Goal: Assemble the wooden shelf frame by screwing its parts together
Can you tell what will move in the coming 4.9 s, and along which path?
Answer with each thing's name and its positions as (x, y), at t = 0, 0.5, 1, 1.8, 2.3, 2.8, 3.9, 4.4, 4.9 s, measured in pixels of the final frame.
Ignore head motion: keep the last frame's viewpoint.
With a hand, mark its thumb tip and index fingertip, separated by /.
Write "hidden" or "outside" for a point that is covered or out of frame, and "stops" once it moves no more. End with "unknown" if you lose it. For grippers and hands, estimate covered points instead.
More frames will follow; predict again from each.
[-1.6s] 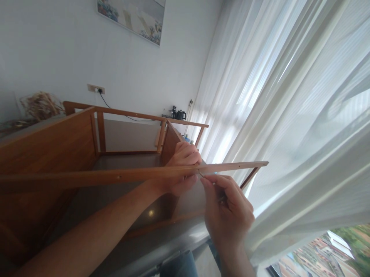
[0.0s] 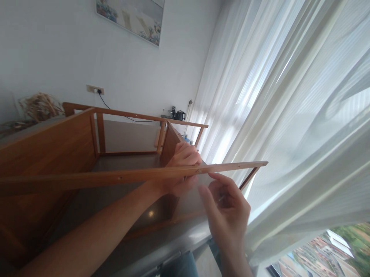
metal hex key: (222, 211) (225, 222) (228, 214) (233, 203) (211, 182) (210, 180) (204, 179) stops
right hand: (206, 187)/(210, 176) (230, 209)/(220, 201) (216, 214)/(215, 210) (216, 209)/(213, 209) (223, 193)/(222, 189) (221, 189)/(218, 185) (214, 198)/(205, 189) (205, 202)/(208, 184) (211, 188)/(210, 184)

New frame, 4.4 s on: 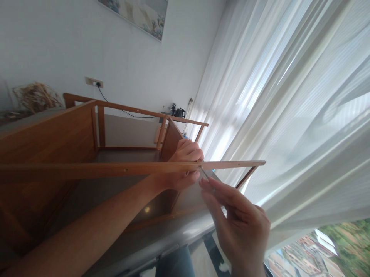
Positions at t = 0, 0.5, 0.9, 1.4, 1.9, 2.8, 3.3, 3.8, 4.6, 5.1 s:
left hand: (198, 172)/(194, 168) (197, 172)/(194, 169) (197, 172)/(195, 168) (198, 172)/(195, 168) (198, 171)/(196, 169) (199, 172)/(196, 168) (198, 172)/(197, 168) (199, 172)/(197, 167) (199, 172)/(197, 168) (198, 177)/(205, 160)
right hand: (205, 197)/(209, 180) (212, 184)/(211, 179) (211, 186)/(214, 180) (211, 188)/(217, 175) (205, 198)/(210, 181) (214, 183)/(215, 174) (213, 190)/(219, 178) (215, 185)/(216, 184) (218, 188)/(216, 179) (216, 190)/(211, 182)

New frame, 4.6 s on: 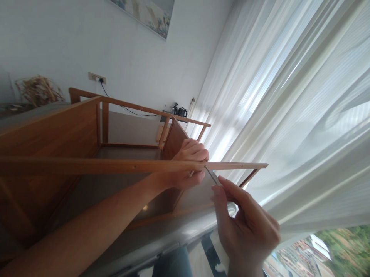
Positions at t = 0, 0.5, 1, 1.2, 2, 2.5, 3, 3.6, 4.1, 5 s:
left hand: (201, 172)/(199, 168) (201, 177)/(208, 161) (203, 157)/(203, 163) (199, 168)/(202, 162) (202, 154)/(199, 164) stops
right hand: (220, 189)/(220, 180) (218, 191)/(215, 183) (214, 196)/(214, 183) (210, 199)/(212, 183) (211, 189)/(215, 182) (212, 183)/(215, 181) (217, 184)/(215, 184) (219, 180)/(219, 176) (223, 179)/(221, 175) (218, 182)/(222, 184)

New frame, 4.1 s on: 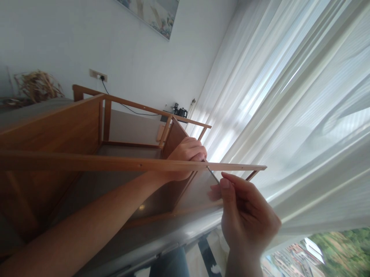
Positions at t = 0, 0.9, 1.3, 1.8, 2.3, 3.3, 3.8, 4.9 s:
metal hex key: (214, 176) (214, 176) (216, 177) (214, 175) (223, 177) (227, 182) (228, 178) hidden
left hand: (205, 154)/(201, 165) (206, 153)/(201, 164) (206, 155)/(202, 164) (203, 167)/(202, 165) (203, 165)/(201, 164) (201, 161)/(201, 164) stops
right hand: (225, 180)/(223, 176) (219, 183)/(224, 184) (220, 186)/(222, 180) (221, 186)/(221, 181) (229, 188)/(230, 173) (207, 165)/(208, 166) (207, 163)/(208, 165) (207, 166)/(210, 164)

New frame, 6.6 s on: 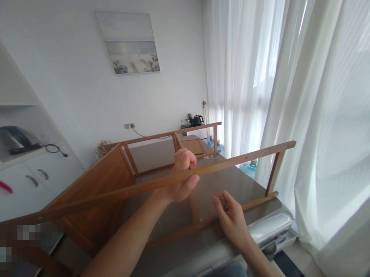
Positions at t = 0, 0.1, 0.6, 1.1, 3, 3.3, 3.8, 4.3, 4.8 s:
small metal screw: hidden hidden hidden hidden (199, 175) (200, 178) (201, 180) (203, 185) (194, 175)
metal hex key: hidden hidden hidden hidden (223, 201) (228, 206) (232, 210) (234, 218) hidden
wooden shelf frame: (165, 181) (164, 182) (165, 181) (165, 181) (157, 185) (164, 183) (167, 182) (168, 182) (165, 173)
left hand: (199, 175)/(194, 170) (199, 175)/(193, 169) (197, 176)/(191, 170) (197, 176)/(192, 170) (202, 186)/(197, 171) (197, 187)/(192, 173) (199, 183)/(194, 171) (198, 182)/(195, 171) (194, 172)/(188, 164)
right hand: (213, 196)/(217, 206) (214, 197)/(217, 206) (213, 198)/(216, 208) (213, 198)/(216, 209) (203, 181)/(207, 178) (202, 182)/(206, 183) (204, 186)/(206, 186) (206, 192)/(208, 193) (202, 181)/(200, 184)

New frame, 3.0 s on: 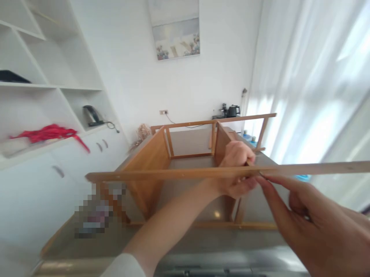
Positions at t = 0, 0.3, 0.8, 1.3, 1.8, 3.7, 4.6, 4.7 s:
small metal screw: (262, 175) (266, 179) (269, 182) (271, 188) (264, 173) hidden hidden hidden
metal hex key: (307, 217) (321, 228) (332, 237) (333, 247) hidden hidden (317, 218) (317, 218)
wooden shelf frame: (202, 173) (215, 173) (218, 173) (220, 173) (217, 163) hidden (220, 177) (220, 177)
left hand: (265, 189)/(250, 168) (261, 188)/(246, 169) (265, 185)/(250, 168) (262, 182)/(252, 168) (255, 169)/(241, 158) unknown
right hand: (271, 184)/(273, 180) (271, 184)/(275, 186) (275, 190)/(276, 191) (277, 198)/(279, 199) (275, 183)/(270, 186) (257, 152)/(254, 157) (274, 184)/(274, 184) (274, 183)/(275, 184)

